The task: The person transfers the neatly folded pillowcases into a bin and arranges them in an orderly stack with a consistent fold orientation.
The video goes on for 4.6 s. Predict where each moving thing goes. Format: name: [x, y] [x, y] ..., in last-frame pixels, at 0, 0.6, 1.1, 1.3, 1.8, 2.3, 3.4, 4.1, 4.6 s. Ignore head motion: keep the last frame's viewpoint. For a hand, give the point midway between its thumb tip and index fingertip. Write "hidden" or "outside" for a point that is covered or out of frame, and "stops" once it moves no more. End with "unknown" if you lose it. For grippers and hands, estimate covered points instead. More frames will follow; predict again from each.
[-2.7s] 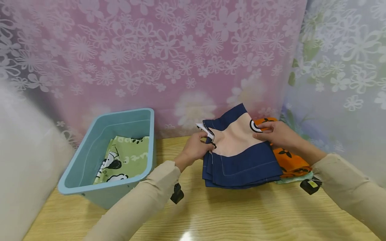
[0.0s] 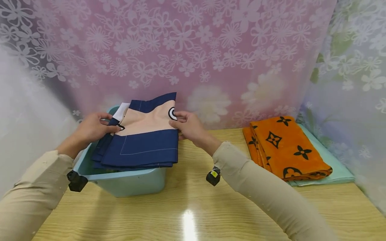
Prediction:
navy and peach pillowcase: [142, 133] [129, 137] [127, 139] [127, 139] [127, 140] [126, 143] [139, 151] stops
left hand: [125, 126] [113, 133] [111, 134] [112, 134] [112, 134] [115, 134] [149, 128] [184, 138] [202, 143]
right hand: [175, 117] [159, 121] [156, 122] [156, 122] [155, 122] [154, 124] [176, 127] [218, 133] [244, 136]

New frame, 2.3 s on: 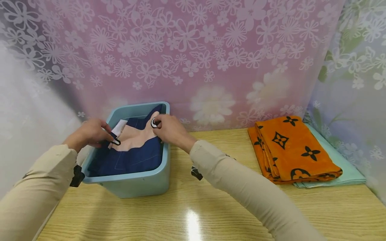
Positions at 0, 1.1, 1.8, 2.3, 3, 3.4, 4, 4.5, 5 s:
navy and peach pillowcase: [130, 145] [143, 153] stops
left hand: [119, 135] [153, 130] [188, 139] [207, 144] [231, 143] [241, 149] [250, 154] [257, 156] [262, 149]
right hand: [158, 125] [181, 128] [223, 134] [250, 137] [272, 139] [283, 141] [298, 142] [309, 141] [317, 138]

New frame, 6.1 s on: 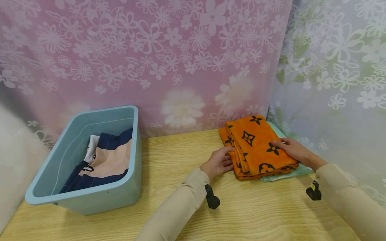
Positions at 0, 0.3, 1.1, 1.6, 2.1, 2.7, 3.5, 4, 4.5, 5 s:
orange patterned pillowcase: [256, 146] [257, 146] [255, 146] [252, 145] [237, 138] [212, 131] [162, 121] [129, 125] [102, 129] [77, 139]
left hand: [236, 150] [241, 150] [243, 150] [236, 146] [222, 137] [203, 129] [164, 118] [135, 121] [109, 124] [86, 134]
right hand: [277, 141] [278, 141] [274, 138] [271, 134] [258, 129] [241, 120] [207, 105] [177, 107] [149, 111] [127, 120]

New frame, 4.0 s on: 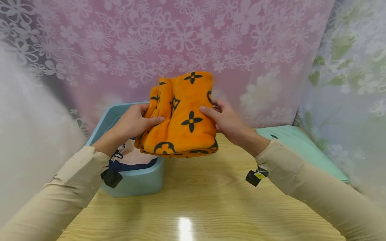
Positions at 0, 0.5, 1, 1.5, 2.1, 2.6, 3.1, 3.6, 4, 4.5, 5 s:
orange patterned pillowcase: [179, 116] [152, 119] [129, 127] [126, 132] [125, 134] [125, 135] [135, 145] stops
left hand: [166, 115] [142, 117] [122, 125] [119, 132] [118, 133] [118, 134] [116, 128] [132, 124] [151, 125] [181, 132] [207, 147]
right hand: [206, 104] [179, 107] [157, 115] [152, 121] [151, 124] [152, 123] [155, 126] [170, 124] [190, 125] [226, 125] [252, 133]

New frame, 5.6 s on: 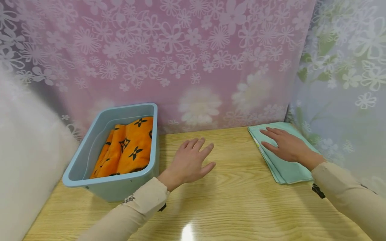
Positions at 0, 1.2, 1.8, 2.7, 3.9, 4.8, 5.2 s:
mint green pillowcase: [286, 155] [286, 155] [287, 151] [281, 154] [233, 171] [222, 176] [222, 176]
left hand: [218, 154] [248, 168] [250, 172] [238, 172] [206, 171] [197, 165] [191, 163]
right hand: [264, 138] [299, 145] [306, 146] [297, 153] [248, 170] [239, 166] [246, 156]

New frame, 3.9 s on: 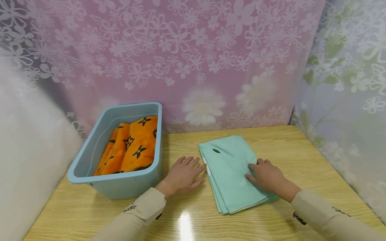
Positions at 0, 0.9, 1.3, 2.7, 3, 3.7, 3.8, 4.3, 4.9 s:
mint green pillowcase: [237, 173] [225, 177] [225, 177] [225, 177] [225, 177] [228, 173] [228, 171] [226, 158] [188, 129]
left hand: [209, 172] [200, 166] [195, 163] [205, 172] [206, 172] [205, 164] [204, 162] [199, 144] [160, 112]
right hand: [251, 172] [242, 167] [250, 158] [245, 164] [243, 164] [249, 154] [249, 152] [250, 134] [221, 107]

